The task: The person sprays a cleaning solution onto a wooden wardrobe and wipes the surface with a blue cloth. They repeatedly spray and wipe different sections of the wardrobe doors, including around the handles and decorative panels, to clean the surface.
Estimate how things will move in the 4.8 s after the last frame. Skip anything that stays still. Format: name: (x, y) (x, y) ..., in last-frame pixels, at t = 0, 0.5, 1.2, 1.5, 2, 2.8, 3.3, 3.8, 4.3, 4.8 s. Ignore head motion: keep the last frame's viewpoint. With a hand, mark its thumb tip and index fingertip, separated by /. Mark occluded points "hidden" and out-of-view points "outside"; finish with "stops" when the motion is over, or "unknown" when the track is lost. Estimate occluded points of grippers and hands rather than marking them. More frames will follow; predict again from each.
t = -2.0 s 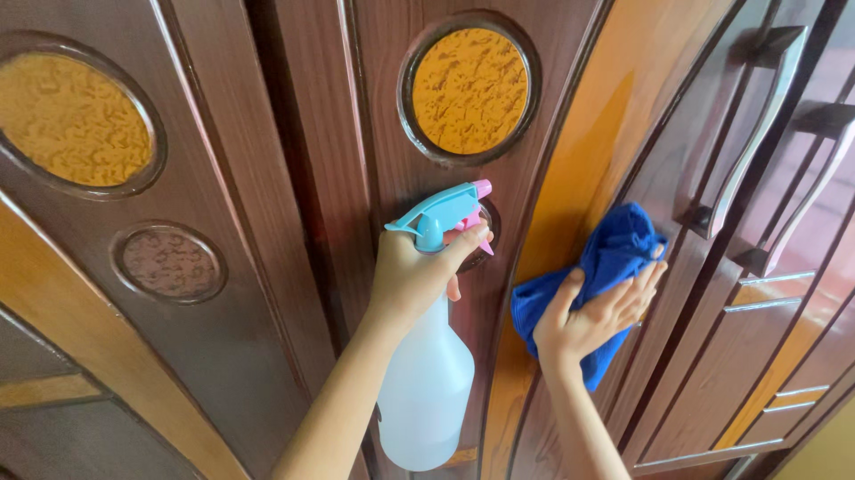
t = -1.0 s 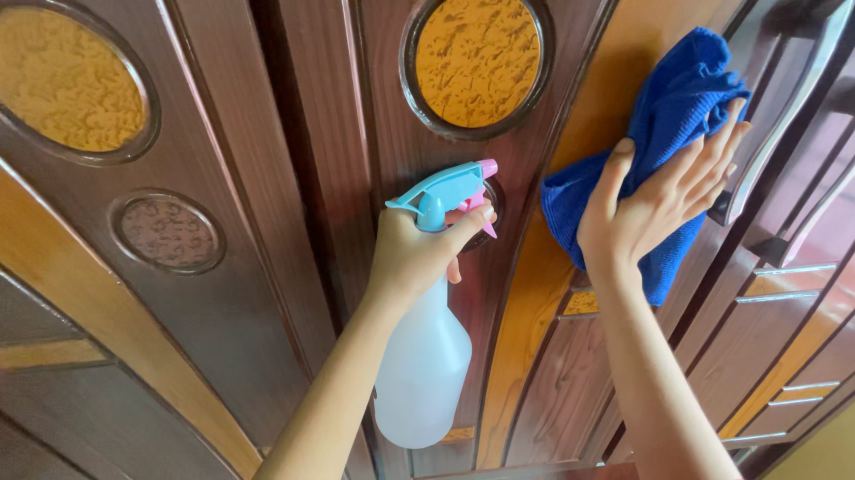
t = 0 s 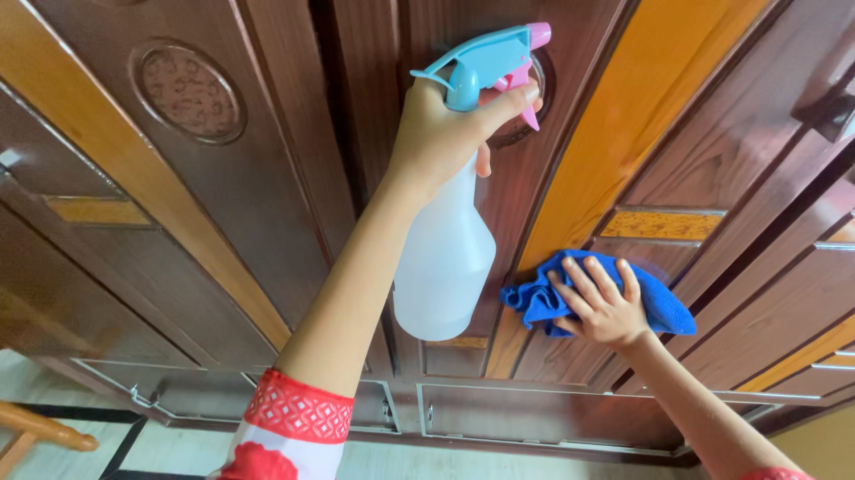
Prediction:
spray bottle with blue and pink trigger: (449, 207) (474, 203) (479, 208) (484, 215) (489, 212) (457, 406) (436, 412) (427, 446) (454, 432) outside
blue cleaning cloth: (597, 293) (669, 265) (697, 206) (631, 308) (681, 251) (760, 108) (561, 270) (520, 360) (709, 138) (639, 267)
left hand: (529, 90)/(522, 82) (563, 90)/(552, 78) (567, 95)/(557, 80) (572, 98)/(562, 79) (573, 103)/(563, 85) (501, 318)/(490, 304) (471, 327)/(464, 316) (456, 374)/(447, 363) (488, 355)/(479, 340) (526, 346)/(515, 329)
right hand: (552, 314)/(554, 275) (617, 291)/(593, 250) (633, 240)/(631, 183) (590, 335)/(569, 297) (624, 282)/(603, 233) (669, 135)/(701, 43) (516, 300)/(493, 253) (505, 379)/(473, 356) (627, 180)/(620, 109) (588, 294)/(573, 247)

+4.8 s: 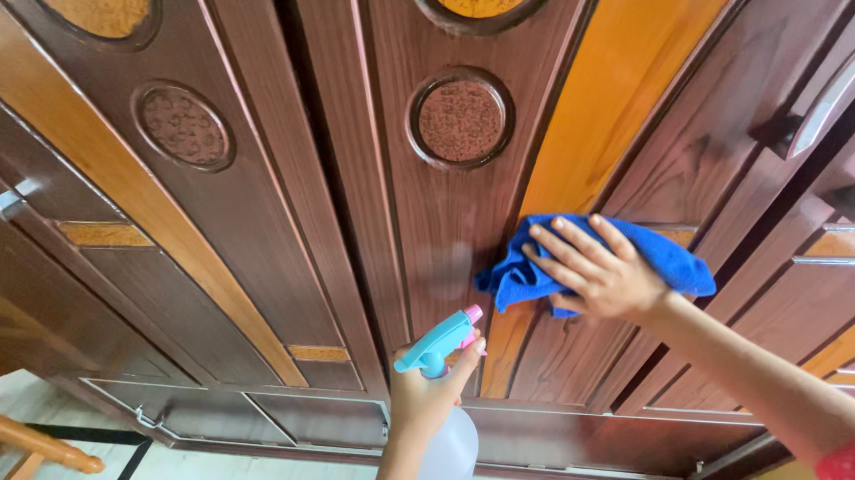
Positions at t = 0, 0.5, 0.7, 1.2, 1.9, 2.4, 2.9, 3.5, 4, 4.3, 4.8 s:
spray bottle with blue and pink trigger: (0, 0) (428, 416) (418, 421) (418, 415) (446, 408) (448, 414) (442, 418) (441, 416) (427, 413) (415, 418) (418, 414)
blue cleaning cloth: (592, 264) (560, 357) (554, 383) (589, 319) (616, 214) (581, 328) (560, 389) (566, 311) (563, 171) (507, 280) (511, 377)
left hand: (479, 344)/(473, 328) (467, 346)/(461, 333) (455, 359)/(450, 344) (454, 358)/(451, 345) (491, 346)/(483, 316) (491, 350)/(483, 333) (482, 350)/(474, 336) (477, 344)/(468, 329) (460, 342)/(455, 331) (453, 348)/(447, 337) (455, 350)/(450, 335)
right hand: (548, 292)/(528, 248) (536, 371)/(510, 349) (531, 397)/(505, 375) (564, 351)/(532, 310) (576, 210)/(625, 161) (546, 351)/(535, 314) (546, 400)/(512, 387) (541, 345)/(508, 302) (510, 205)/(505, 137) (477, 315)/(452, 264) (493, 399)/(461, 378)

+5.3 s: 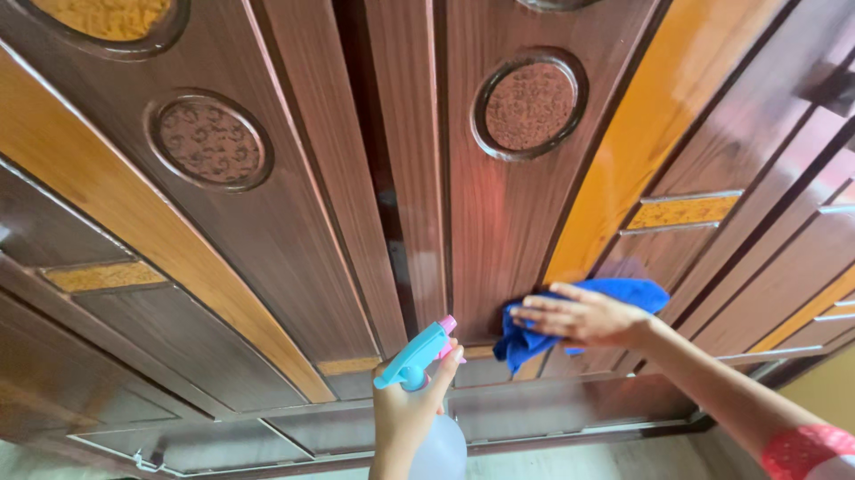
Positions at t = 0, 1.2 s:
spray bottle with blue and pink trigger: (427, 420) (498, 458)
blue cleaning cloth: (580, 317) (594, 296)
left hand: (457, 353)/(451, 338) (518, 376)/(504, 363)
right hand: (565, 349)/(519, 321) (579, 328)/(543, 297)

